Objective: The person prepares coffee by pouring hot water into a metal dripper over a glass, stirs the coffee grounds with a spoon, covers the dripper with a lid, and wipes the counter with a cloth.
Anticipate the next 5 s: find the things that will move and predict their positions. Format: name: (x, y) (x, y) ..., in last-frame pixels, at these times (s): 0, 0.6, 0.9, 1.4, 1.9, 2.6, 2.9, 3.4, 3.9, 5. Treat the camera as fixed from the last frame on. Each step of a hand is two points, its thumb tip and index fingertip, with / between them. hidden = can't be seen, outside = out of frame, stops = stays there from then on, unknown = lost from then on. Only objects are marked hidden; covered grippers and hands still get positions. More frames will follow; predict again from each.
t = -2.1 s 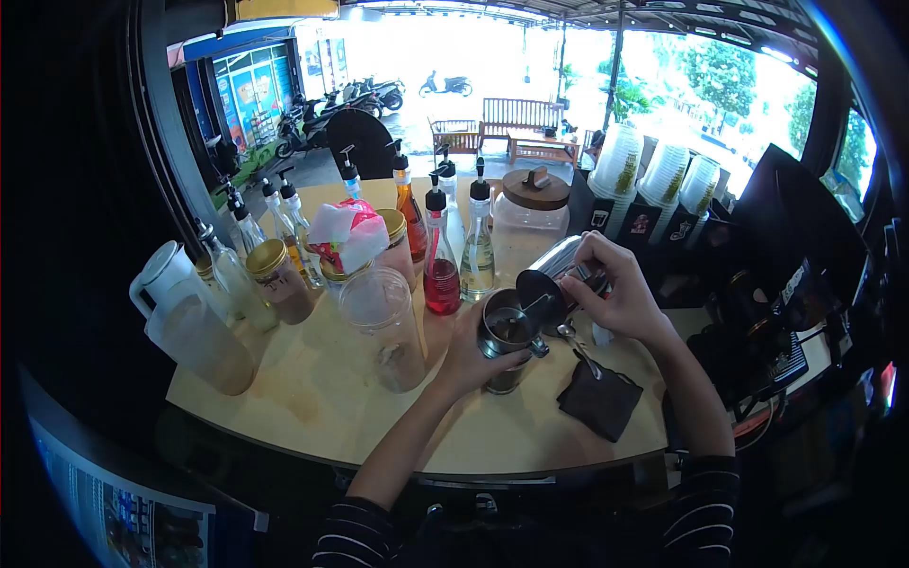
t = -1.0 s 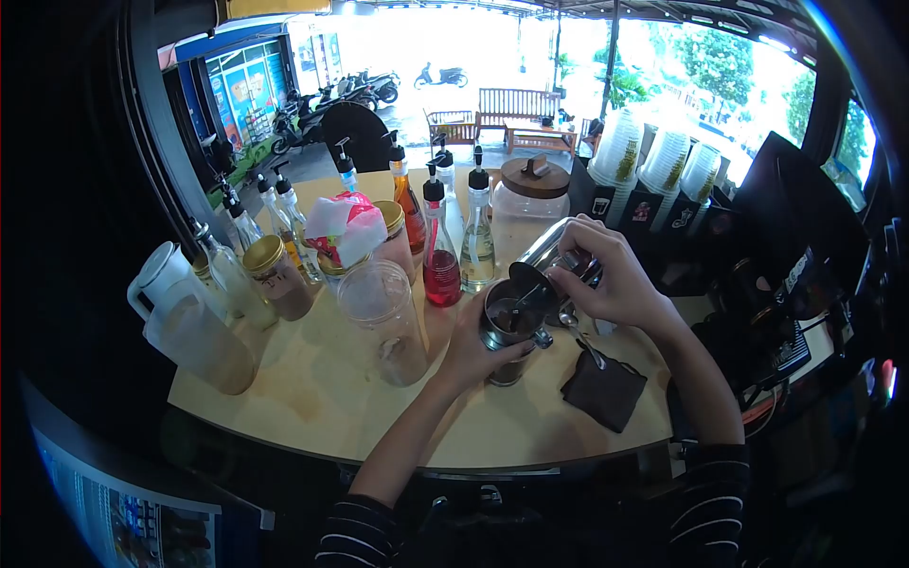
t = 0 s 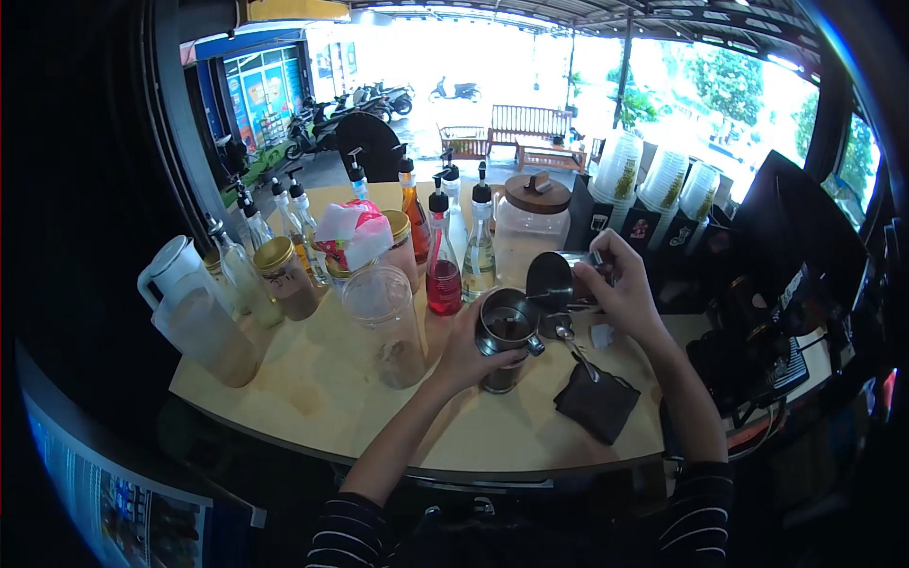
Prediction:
stainless steel pouring pitcher: (561, 281) (554, 297) (363, 377) (285, 378) (266, 364) (281, 351) (294, 353) (309, 362) stops
translucent plastic water jug: (207, 335) (207, 335) (207, 335) (213, 330) (214, 328) (233, 321) stops
left hand: (521, 354)/(494, 290) (456, 370)/(429, 321) (286, 399)/(259, 368) (155, 316)/(171, 301) (157, 303)/(176, 294) (187, 291)/(202, 277) (194, 291)/(206, 277) stops
right hand: (576, 267)/(592, 263) (593, 266)/(609, 267) (387, 345)/(400, 333) (302, 357)/(312, 362) (281, 344)/(293, 349) (300, 333)/(310, 339) (314, 339)/(326, 344) (328, 350)/(341, 354) stops

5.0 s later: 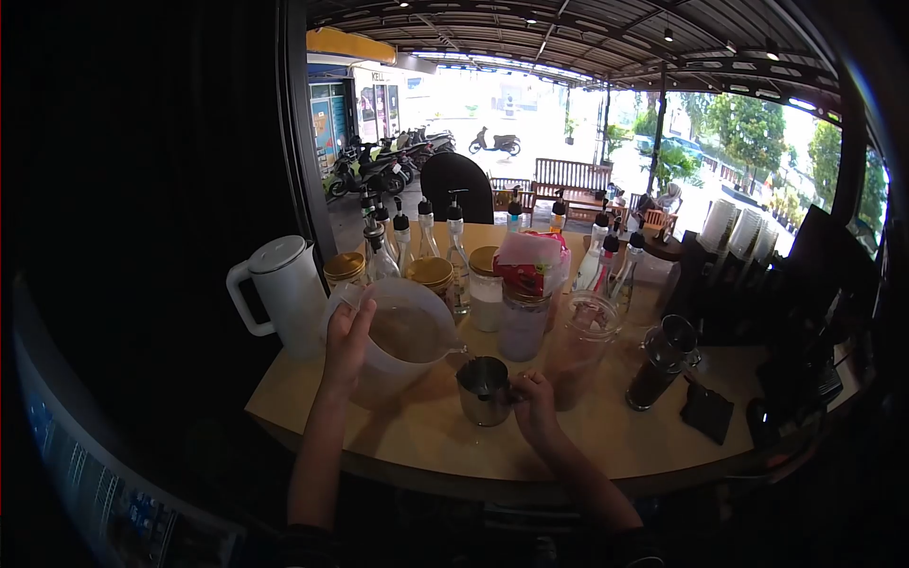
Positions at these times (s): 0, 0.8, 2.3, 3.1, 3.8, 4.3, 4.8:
stainless steel pouring pitcher: (484, 389) (475, 386) (615, 396) (754, 323) (744, 301) (739, 296) (733, 295)
translucent plastic water jug: (399, 338) (392, 341) (344, 350) stops
left hand: (369, 301)/(371, 285) (357, 300)/(364, 286) (519, 397)/(501, 373) (686, 363)/(669, 317) (694, 361)/(676, 316) stops
right hand: (513, 375)/(523, 381) (503, 370)/(517, 376) (643, 376)/(644, 382) (756, 308)/(762, 309) (737, 285)/(743, 283) (729, 280)/(737, 276) (723, 280)/(728, 275)

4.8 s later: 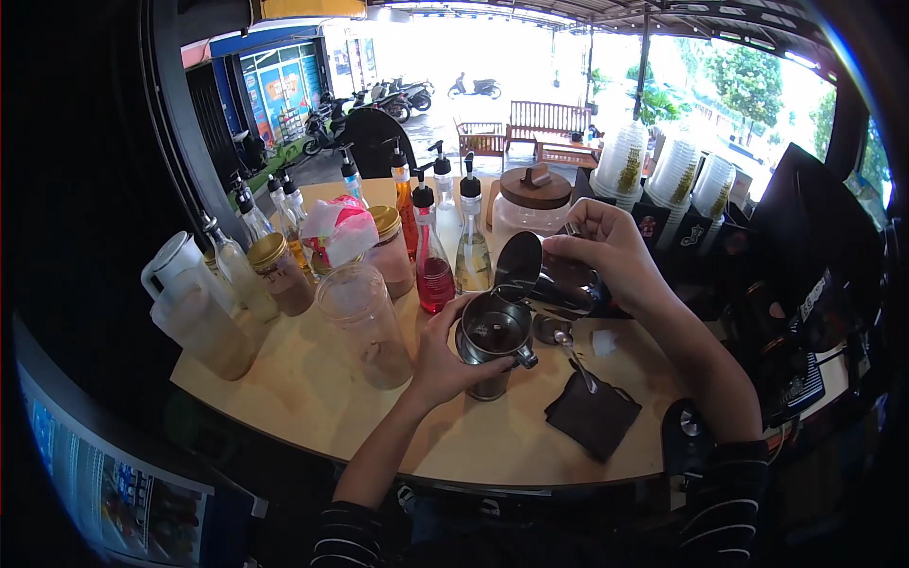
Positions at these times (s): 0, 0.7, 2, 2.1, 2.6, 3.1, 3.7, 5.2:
stainless steel pouring pitcher: (547, 273) (552, 280) (611, 336) (609, 346) (571, 371) (557, 385) stops
metal coffee dripper: (496, 329) (493, 323) (477, 317) (475, 315) (477, 302) (481, 309) (488, 319) (485, 312)
metal spoon: (575, 359) (575, 359) (575, 359) (575, 359) hidden hidden (539, 299) (497, 305)
left hand: (511, 362)/(481, 296) (505, 357)/(479, 288) (490, 350)/(464, 283) (487, 345)/(459, 282) (495, 334)/(462, 268) (496, 341)/(465, 275) (496, 355)/(483, 283) (506, 347)/(469, 283)
right hand: (549, 244)/(564, 235) (547, 245)/(565, 237) (589, 258)/(609, 259) (599, 273)/(615, 277) (568, 343)/(577, 352) (578, 351)/(584, 350) (592, 311)/(583, 303) (523, 325)/(514, 312)

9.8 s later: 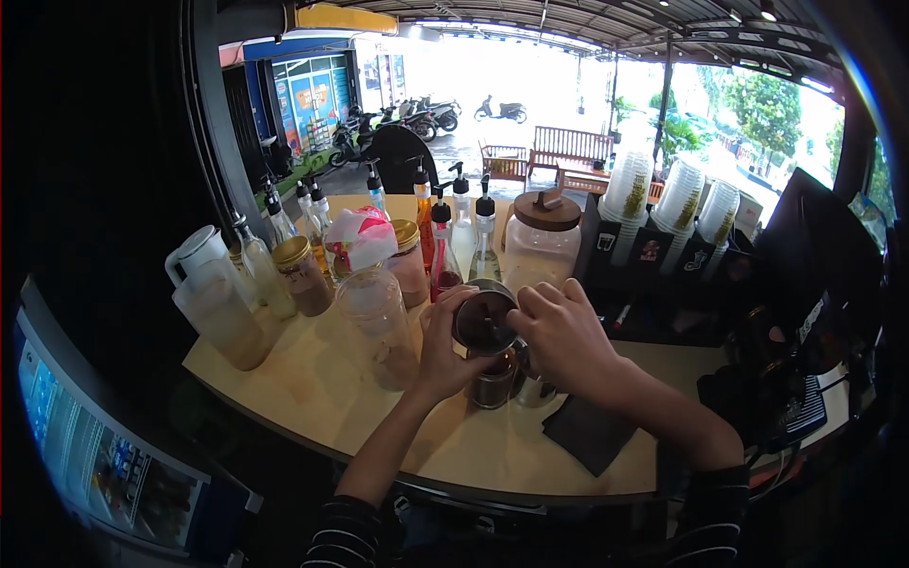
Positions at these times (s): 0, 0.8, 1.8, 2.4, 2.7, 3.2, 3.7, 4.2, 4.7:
stainless steel pouring pitcher: (534, 388) (534, 388) (534, 388) (534, 388) (534, 388) (534, 388) (534, 388) (534, 388) (546, 368)
metal spoon: (498, 322) hidden hidden hidden hidden hidden (593, 313) (569, 368) (571, 367)
right hand: (528, 348)/(519, 330) (524, 337)/(513, 321) (513, 334)/(507, 324) (512, 341)/(504, 322) (510, 355)/(505, 337) (520, 342)/(516, 338) (620, 324)/(616, 317) (590, 383)/(585, 375) (566, 373)/(564, 384)

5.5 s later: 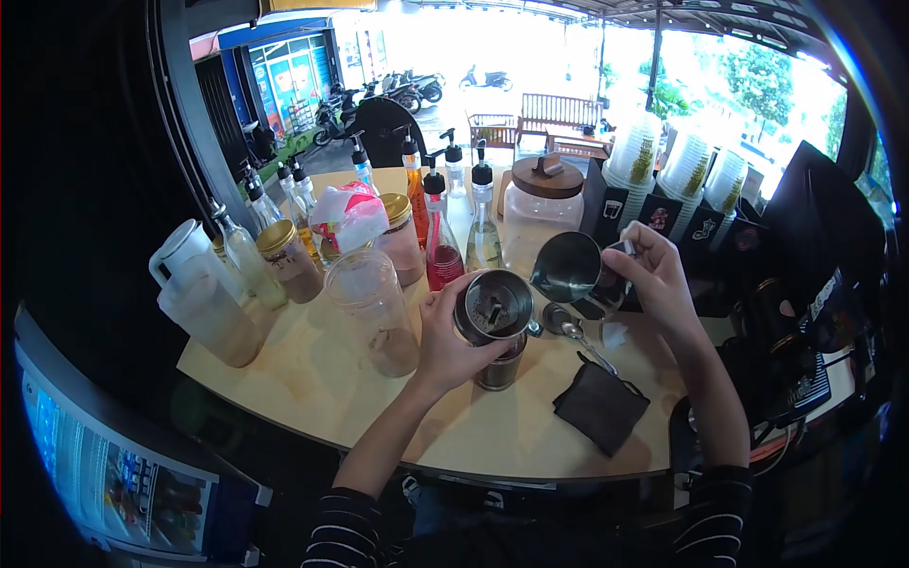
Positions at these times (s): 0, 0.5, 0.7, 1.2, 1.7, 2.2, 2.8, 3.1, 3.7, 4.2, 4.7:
stainless steel pouring pitcher: (578, 274) (551, 252) (548, 253) (551, 252) (562, 252) (568, 267) (602, 278) (605, 280) (603, 281) (618, 359) (597, 373)
metal coffee dripper: (494, 308) (501, 311) (500, 312) (500, 313) (500, 311) (502, 308) (493, 305) (494, 307) (490, 305) (482, 290) (485, 281)
left hand: (509, 336)/(478, 277) (522, 343)/(485, 278) (522, 345)/(485, 277) (521, 345)/(484, 279) (519, 343)/(484, 279) (519, 338)/(488, 271) (508, 334)/(479, 270) (510, 339)/(481, 270) (508, 337)/(476, 269) (499, 323)/(473, 259) (504, 314)/(471, 249)
right hand: (606, 251)/(622, 258) (562, 225)/(577, 223) (555, 223)/(572, 225) (554, 227)/(564, 221) (566, 222)/(585, 223) (561, 241)/(566, 231) (590, 239)/(605, 234) (594, 238)/(605, 234) (593, 229)/(606, 234) (610, 295)/(619, 305) (591, 331)/(602, 342)

